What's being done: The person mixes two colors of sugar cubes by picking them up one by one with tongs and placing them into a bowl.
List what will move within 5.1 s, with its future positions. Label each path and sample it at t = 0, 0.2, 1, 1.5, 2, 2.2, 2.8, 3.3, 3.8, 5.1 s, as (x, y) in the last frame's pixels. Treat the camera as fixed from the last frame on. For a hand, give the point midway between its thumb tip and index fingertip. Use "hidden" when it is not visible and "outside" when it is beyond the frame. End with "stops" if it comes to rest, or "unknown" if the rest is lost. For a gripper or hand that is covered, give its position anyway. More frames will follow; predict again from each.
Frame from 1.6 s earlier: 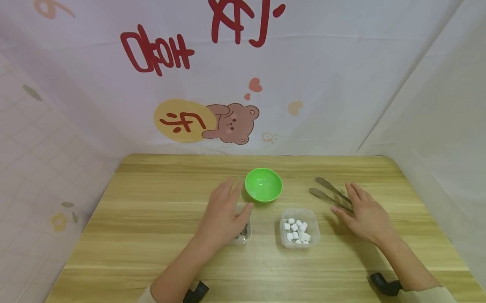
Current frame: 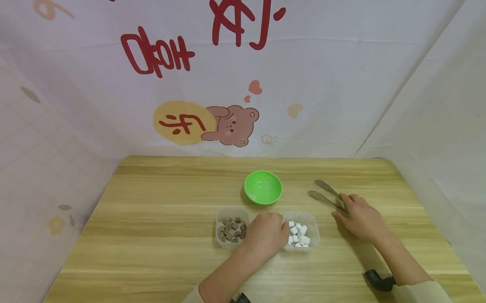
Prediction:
metal tongs: (341, 202) (341, 202) (345, 199) (346, 195) (352, 194) (353, 196) (349, 206) (345, 211) (339, 216) (318, 221)
right hand: (339, 205) (340, 204) (346, 202) (350, 198) (354, 197) (354, 198) (351, 208) (348, 213) (341, 218) (335, 224)

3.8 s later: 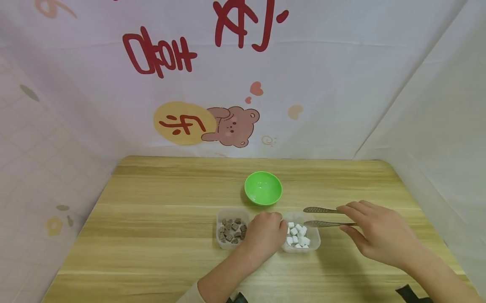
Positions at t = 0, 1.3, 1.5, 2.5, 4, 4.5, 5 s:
metal tongs: (340, 217) (319, 222) (317, 223) (324, 200) (330, 208) (322, 221) (313, 225)
white sugar cube: hidden hidden hidden (291, 202) (263, 196) stops
right hand: (342, 220) (335, 225) (334, 226) (324, 202) (330, 208) (325, 224) (317, 229)

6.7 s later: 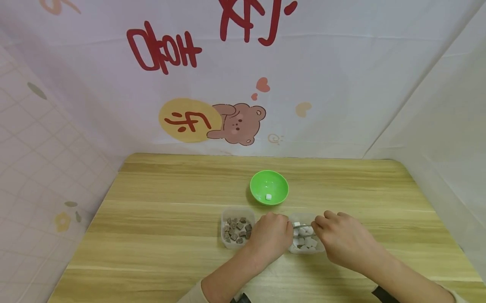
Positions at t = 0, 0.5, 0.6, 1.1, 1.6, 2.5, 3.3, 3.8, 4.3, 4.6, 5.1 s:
metal tongs: (315, 228) (321, 226) (323, 224) (320, 194) (312, 190) (338, 216) (323, 223) (317, 225) (315, 224) (320, 223) (332, 211)
white sugar cube: hidden (296, 229) (296, 226) (286, 193) (263, 190) stops
white sugar cube: hidden hidden hidden hidden hidden hidden hidden hidden hidden (296, 223) (299, 208)
right hand: (332, 235) (328, 230) (329, 228) (323, 199) (313, 194) (341, 218) (331, 229) (325, 233) (329, 231) (328, 229) (335, 216)

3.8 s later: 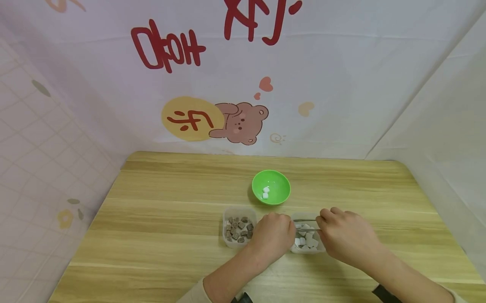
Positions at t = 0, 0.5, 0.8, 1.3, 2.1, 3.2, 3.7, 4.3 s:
metal tongs: (319, 225) (317, 225) (322, 223) (335, 211) (313, 187) (337, 221) (328, 225) (322, 226)
white sugar cube: hidden hidden (297, 223) (301, 208) (269, 188) stops
right hand: (327, 233) (331, 231) (330, 229) (338, 216) (314, 190) (340, 222) (333, 230) (333, 233)

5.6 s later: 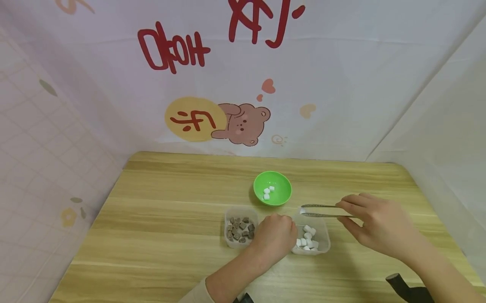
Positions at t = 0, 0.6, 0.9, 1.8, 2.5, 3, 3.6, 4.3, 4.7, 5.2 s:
metal tongs: (339, 211) (315, 187) (325, 192) (335, 223) (325, 230) (325, 229) (324, 228) (335, 213) (318, 188) (311, 187)
white sugar cube: (303, 210) (272, 191) stops
white sugar cube: hidden hidden hidden hidden hidden hidden hidden (305, 216) (287, 190) (274, 189)
right hand: (340, 213) (316, 190) (326, 195) (338, 227) (331, 236) (334, 233) (333, 234) (338, 217) (321, 192) (312, 189)

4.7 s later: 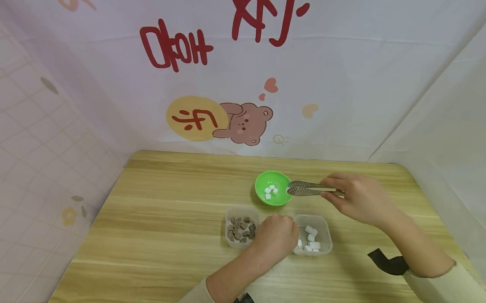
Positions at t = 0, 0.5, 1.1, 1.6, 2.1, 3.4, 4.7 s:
metal tongs: (320, 189) (314, 187) (335, 199) (340, 219) (330, 230) (322, 231) (332, 201)
white sugar cube: (289, 190) (276, 189) stops
right hand: (323, 192) (314, 189) (336, 203) (343, 221) (332, 234) (329, 237) (336, 204)

